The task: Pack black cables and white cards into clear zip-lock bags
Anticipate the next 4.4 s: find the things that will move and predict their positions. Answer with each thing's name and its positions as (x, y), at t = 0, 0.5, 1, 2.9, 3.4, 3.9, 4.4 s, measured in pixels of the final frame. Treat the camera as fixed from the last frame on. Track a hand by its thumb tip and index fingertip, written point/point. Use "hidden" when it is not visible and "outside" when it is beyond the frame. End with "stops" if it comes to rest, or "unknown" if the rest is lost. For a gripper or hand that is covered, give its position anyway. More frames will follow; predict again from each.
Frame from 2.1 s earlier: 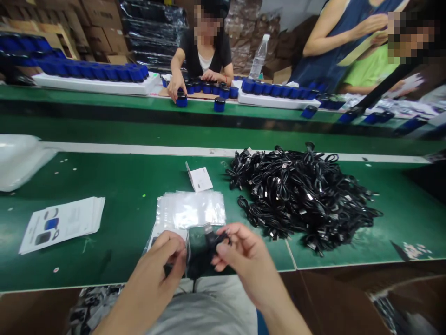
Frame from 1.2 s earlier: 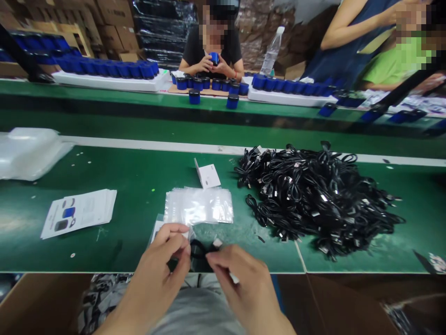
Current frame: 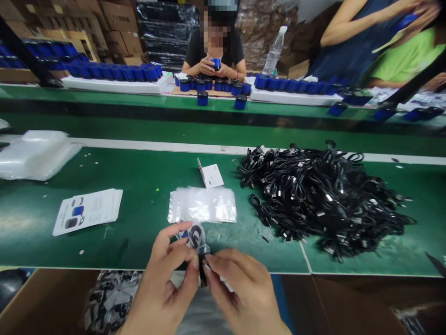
clear zip-lock bag with white card: (188, 239) (196, 248) (193, 266) hidden hidden hidden hidden
coiled black USB cable: (199, 248) (193, 248) (189, 265) hidden hidden hidden hidden
clear zip-lock bag: hidden hidden hidden (202, 205) (188, 245) (173, 234) (179, 236)
left hand: (191, 258)/(196, 271) (203, 274)/(205, 266) (197, 246)/(185, 264) (120, 290)/(149, 256) (178, 237)/(185, 234) (181, 257)/(186, 254) (185, 251)/(188, 267)
right hand: (211, 266)/(203, 266) (202, 257)/(212, 255) (213, 250)/(212, 253) (203, 222)/(194, 223) (209, 247)/(204, 231) (192, 248)/(193, 260) (186, 252)/(185, 263)

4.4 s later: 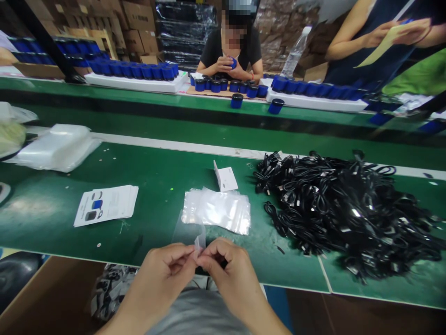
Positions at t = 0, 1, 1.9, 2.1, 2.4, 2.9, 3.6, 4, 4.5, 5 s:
clear zip-lock bag: (194, 238) (190, 246) (185, 225) (176, 217) (184, 223) (196, 228) (194, 241) (193, 239) (191, 240) (193, 243)
folded white instruction card: hidden (222, 176) (192, 279) (188, 283) (199, 269) (207, 251) (193, 239) (192, 237) (189, 238) (190, 241)
coiled black USB cable: (273, 215) (273, 215) (273, 215) (273, 215) (273, 215) (273, 215) (273, 212) (254, 223) (209, 256) (212, 260)
left hand: (200, 255)/(203, 271) (187, 259)/(185, 275) (179, 231)/(177, 248) (171, 225)/(172, 241) (180, 234)/(180, 247) (201, 268)/(204, 276) (204, 260)/(204, 272) (205, 253)/(209, 262) (201, 261)/(204, 268) (204, 265)/(206, 279)
right hand: (200, 255)/(200, 267) (218, 183)/(223, 184) (199, 269)/(202, 280) (177, 301)/(189, 269) (209, 275)/(199, 273) (215, 278)/(208, 285) (265, 228)/(264, 224) (249, 232)/(243, 241) (220, 270)/(206, 263) (219, 284)/(204, 271)

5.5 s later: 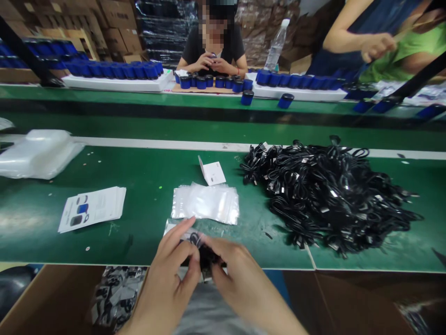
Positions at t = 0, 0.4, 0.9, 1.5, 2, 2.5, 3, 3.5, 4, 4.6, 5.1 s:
clear zip-lock bag: (183, 238) (186, 242) (193, 247) (187, 260) (187, 260) (192, 260) (190, 272) (142, 298) hidden hidden hidden
folded white instruction card: (178, 236) (180, 238) (185, 244) (184, 268) (189, 269) (194, 267) (192, 279) (145, 302) hidden hidden hidden
coiled black USB cable: (201, 252) (194, 249) (193, 249) (184, 256) (182, 258) (186, 259) (183, 269) (132, 300) hidden hidden hidden
clear zip-lock bag: hidden hidden hidden hidden hidden hidden hidden hidden (204, 204) (177, 227) (179, 241)
left hand: (191, 256)/(196, 267) (193, 256)/(198, 271) (201, 272)/(204, 278) (191, 242)/(195, 247) (183, 236)/(184, 247) (181, 237)/(184, 245) (188, 245)/(192, 255) (155, 269)/(153, 290) unknown
right hand: (211, 269)/(195, 248) (209, 257)/(197, 257) (208, 262)/(203, 264) (208, 245)/(206, 256) (208, 246)/(205, 255) (210, 240)/(207, 250) (202, 245)/(196, 255) (202, 232)/(197, 216) (209, 222)/(203, 216) (213, 233)/(209, 219) unknown

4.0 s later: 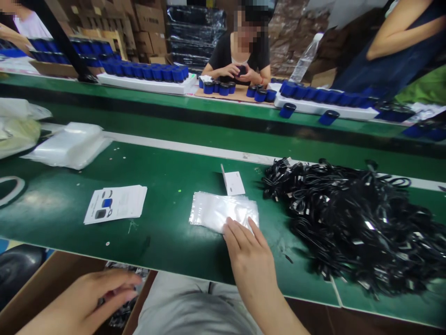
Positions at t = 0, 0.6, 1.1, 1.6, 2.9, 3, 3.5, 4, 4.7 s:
clear zip-lock bag: (226, 214) (198, 234) (201, 250) (204, 261) (210, 255) (210, 255) (210, 252) stops
right hand: (231, 235)/(222, 226) (239, 249)/(235, 233) unknown

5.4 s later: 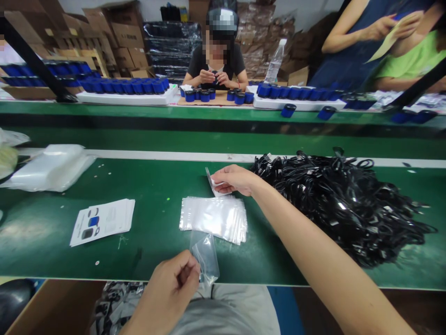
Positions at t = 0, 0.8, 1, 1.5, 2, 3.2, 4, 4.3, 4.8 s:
clear zip-lock bag: (204, 256) (173, 222) (169, 214) (165, 209) (176, 219) (187, 257) (186, 249) (188, 246) (191, 251)
folded white instruction card: (214, 182) (198, 247) (182, 266) (187, 256) (201, 254) (185, 256) (184, 248) (186, 245) (188, 250)
coiled black USB cable: hidden hidden hidden hidden hidden hidden (215, 256) (209, 262) (204, 258)
left hand: (199, 266)/(191, 285) (175, 233)/(176, 248) (165, 227)/(165, 243) (160, 224)/(163, 238) (192, 252)/(193, 266) unknown
right hand: (210, 177)/(212, 179) (219, 245)/(217, 258) (194, 263)/(187, 269) (186, 271)/(184, 274) (210, 268)/(197, 271) (209, 264)/(205, 265) (229, 235)/(215, 240) (218, 259)/(208, 263) (219, 276)/(208, 255)

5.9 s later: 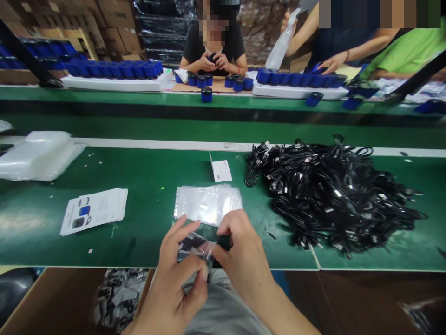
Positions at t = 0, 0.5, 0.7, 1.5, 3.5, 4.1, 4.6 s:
clear zip-lock bag: (195, 248) (196, 264) (193, 253) (200, 260) hidden hidden hidden
folded white instruction card: (190, 247) (188, 264) (185, 265) (202, 266) hidden hidden hidden
coiled black USB cable: (194, 248) (187, 259) (181, 252) (198, 259) hidden hidden hidden
clear zip-lock bag: hidden hidden hidden hidden (210, 206) (189, 237) (196, 239)
left hand: (197, 266)/(203, 281) (196, 265)/(199, 239) (196, 249)/(196, 248) (188, 238)/(192, 247) unknown
right hand: (211, 245)/(210, 240) (207, 260)/(197, 263) (218, 251)/(208, 235) (219, 243)/(219, 257) (214, 221)/(206, 217) (215, 231)/(210, 236) (195, 261)/(205, 268)

